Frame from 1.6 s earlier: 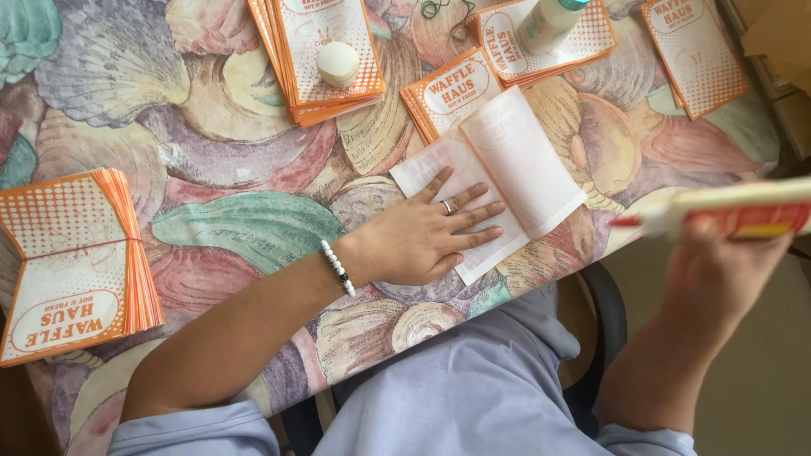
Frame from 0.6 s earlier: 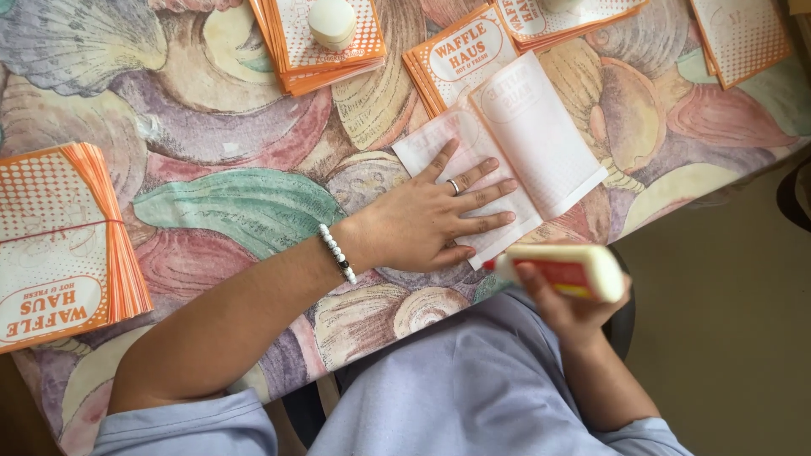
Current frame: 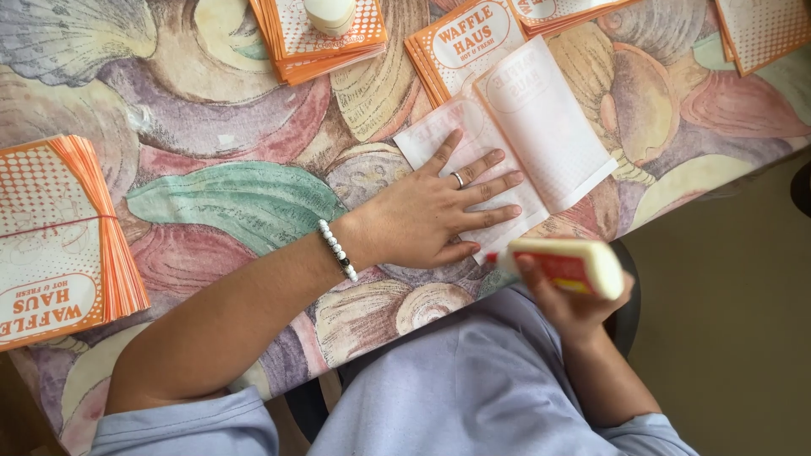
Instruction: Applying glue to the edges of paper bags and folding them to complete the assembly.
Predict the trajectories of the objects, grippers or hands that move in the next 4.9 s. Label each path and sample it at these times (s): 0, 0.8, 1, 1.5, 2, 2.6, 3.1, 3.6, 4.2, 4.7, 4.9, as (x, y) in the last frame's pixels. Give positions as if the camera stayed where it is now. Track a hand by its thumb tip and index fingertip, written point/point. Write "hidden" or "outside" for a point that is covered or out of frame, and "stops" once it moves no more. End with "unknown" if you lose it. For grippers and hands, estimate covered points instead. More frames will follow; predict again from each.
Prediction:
white glue bottle with red label and nozzle: (564, 267) (596, 245) (641, 221) (729, 195) (764, 202) (605, 262) (603, 260) (635, 248) (599, 258) (634, 256) (712, 237)
orange and white Waffle Haus paper bag: (507, 146) (510, 146) (511, 138) (505, 145) (545, 152) (533, 148) stops
left hand: (480, 251)/(519, 211) (479, 252)/(523, 210) (479, 250)/(522, 210) (508, 228)/(546, 204) (496, 229)/(548, 185) (503, 239)/(527, 205) (499, 245)/(531, 204) stops
right hand: (529, 257)/(610, 260) (563, 227)/(587, 234) (612, 200)/(670, 185) (726, 187)/(714, 180) (771, 196)/(742, 183) (557, 244)/(580, 241) (572, 238)/(594, 239) (605, 223)/(623, 242) (564, 239)/(586, 239) (604, 236)/(622, 237) (688, 217)/(739, 242)

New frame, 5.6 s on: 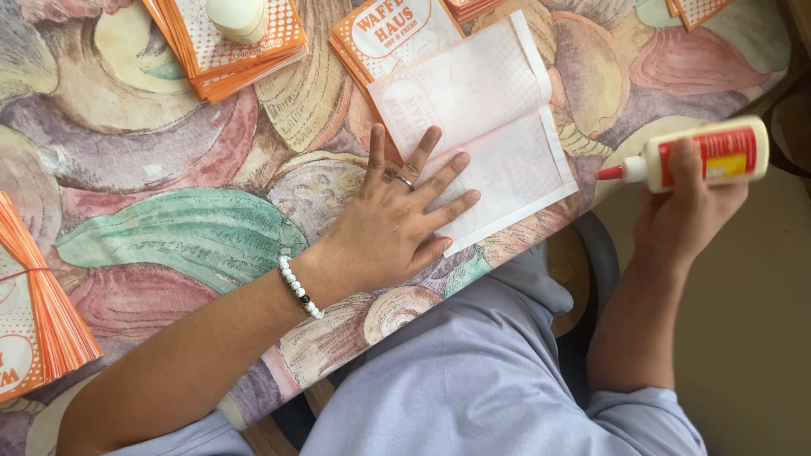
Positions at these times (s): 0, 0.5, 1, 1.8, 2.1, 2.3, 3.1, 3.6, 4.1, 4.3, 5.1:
white glue bottle with red label and nozzle: (697, 157) (677, 124) (650, 81) stops
orange and white Waffle Haus paper bag: (473, 136) (475, 137) (499, 180) (500, 201) (476, 172) (485, 180) (453, 197) (438, 179) (439, 165) (445, 201) (480, 183)
left hand: (452, 243)/(480, 196) (444, 221)/(466, 197) (483, 288)/(441, 243) (448, 183)/(456, 168) (422, 168)/(426, 149) (420, 171)/(422, 148) (417, 167)/(430, 152) (399, 162)/(399, 156) (343, 112)/(355, 104) (419, 201)/(400, 101) (390, 145)/(392, 126)
right hand: (682, 136)/(692, 135) (551, 88)/(589, 35) (533, 154)/(538, 136) (701, 108)/(642, 6) (570, 201)/(586, 9) (557, 228)/(634, 20) (515, 148)/(633, 44) (479, 153)/(498, 142) (461, 169)/(474, 122) (459, 209)/(450, 130) (552, 152)/(620, 87)

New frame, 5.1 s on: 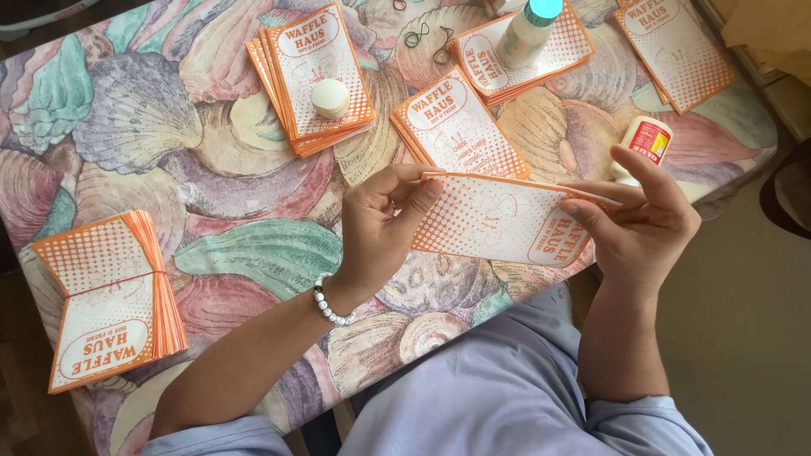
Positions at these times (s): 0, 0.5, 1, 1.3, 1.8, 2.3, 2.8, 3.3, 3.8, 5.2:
orange and white Waffle Haus paper bag: (504, 219) (508, 220) (501, 225) (495, 210) (463, 217) (503, 204) (517, 175) (677, 46) (671, 34) (663, 78)
orange and white Waffle Haus paper bag: (463, 136) (463, 136) (463, 136) (463, 136) (463, 136) (463, 136) (463, 136) (463, 136) (463, 136) (505, 129)
left hand: (437, 186)/(438, 174) (435, 184)/(437, 180) (431, 183)/(435, 179) (436, 189)/(439, 181) (447, 199)/(453, 190) (422, 172)/(424, 167) (407, 162)/(417, 151) (443, 191)/(447, 178) (468, 240)/(472, 209) (475, 247)/(479, 197)
right hand: (564, 200)/(614, 152) (570, 200)/(628, 148) (568, 196)/(587, 174) (573, 187)/(586, 173) (471, 198)/(477, 195) (635, 183)/(643, 183) (483, 245)/(482, 200) (705, 54)/outside (637, 58)/(631, 35) (567, 154)/(571, 148)

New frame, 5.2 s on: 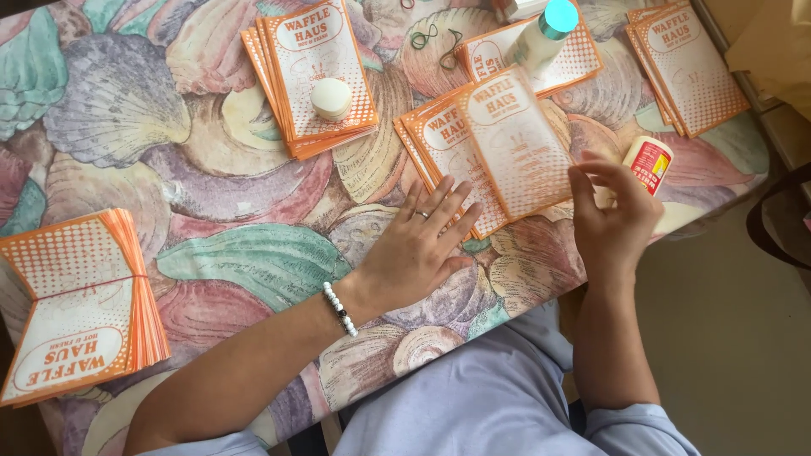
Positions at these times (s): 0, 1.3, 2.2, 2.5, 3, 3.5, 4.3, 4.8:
white glue bottle with red label and nozzle: (646, 170) (643, 181) (556, 287) (552, 298) (549, 302) (551, 292) (593, 268) (650, 253)
orange and white Waffle Haus paper bag: (517, 146) (487, 206) (485, 205) (484, 203) stops
left hand: (476, 261)/(482, 210) (455, 271)/(498, 244) (468, 293)/(502, 249) (467, 294)/(501, 249) (467, 294)/(499, 248) (467, 295)/(501, 248) (467, 294)/(503, 248) (476, 291)/(506, 242)
right hand: (574, 170)/(578, 166) (620, 181)/(627, 178) (522, 276)/(541, 264) (519, 285)/(539, 277) (516, 290)/(538, 282) (520, 280)/(537, 271) (571, 250)/(588, 250) (631, 237)/(659, 232)

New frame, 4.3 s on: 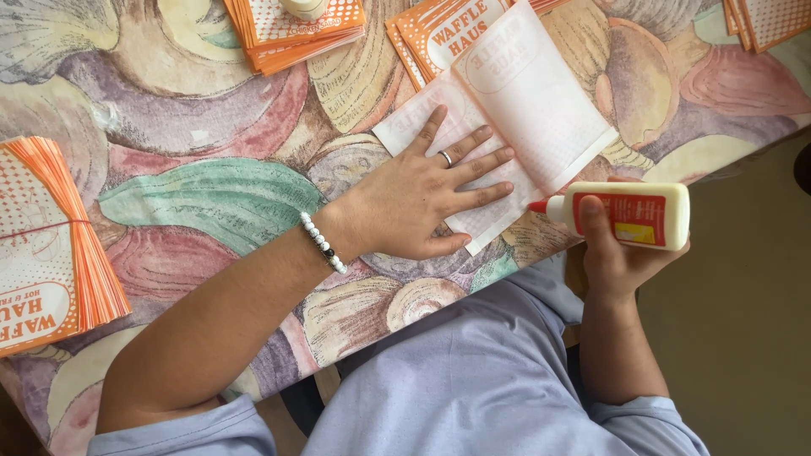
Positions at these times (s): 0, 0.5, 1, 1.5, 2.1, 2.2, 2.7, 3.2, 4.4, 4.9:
white glue bottle with red label and nozzle: (621, 214) (694, 196) (756, 193) (660, 242) (573, 268) (585, 262) (598, 258) (628, 241) (700, 212) (719, 194)
orange and white Waffle Haus paper bag: (497, 127) (498, 125) (492, 149) (500, 142) (495, 141) stops
left hand: (470, 244)/(514, 189) (481, 240)/(518, 183) (542, 209)/(537, 171) (512, 241)/(544, 204) (485, 250)/(522, 209) stops
right hand: (594, 192)/(614, 192) (670, 177)/(704, 170) (756, 177)/(743, 168) (632, 227)/(658, 216) (534, 251)/(557, 242) (551, 243)/(576, 234) (567, 236)/(586, 224) (600, 219)/(627, 216) (679, 187)/(708, 188) (701, 172)/(706, 176)

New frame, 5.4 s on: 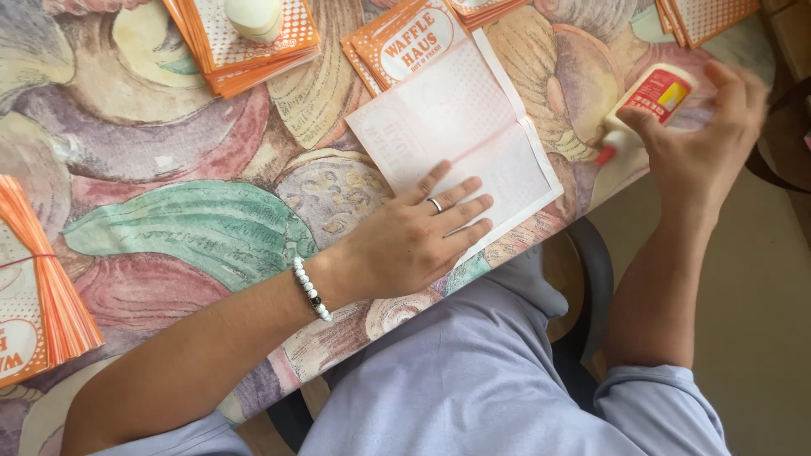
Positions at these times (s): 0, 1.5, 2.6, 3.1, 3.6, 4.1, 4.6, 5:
orange and white Waffle Haus paper bag: (456, 149) (486, 240) (492, 193) (468, 213) (463, 181) (466, 185) (486, 180) (486, 172)
left hand: (465, 248)/(491, 225) (464, 218)/(469, 206) (461, 179)/(463, 153) (450, 179)/(446, 169) (413, 143)/(407, 118) (444, 155)/(438, 151) (425, 137)/(422, 120) (419, 130)/(416, 115)
right hand: (627, 109)/(707, 61) (552, 188)/(522, 154) (528, 170)/(654, 76) (507, 178)/(547, 109) (512, 201)/(533, 99) (501, 199)/(536, 92) (540, 180)/(610, 94) (572, 153)/(654, 88)

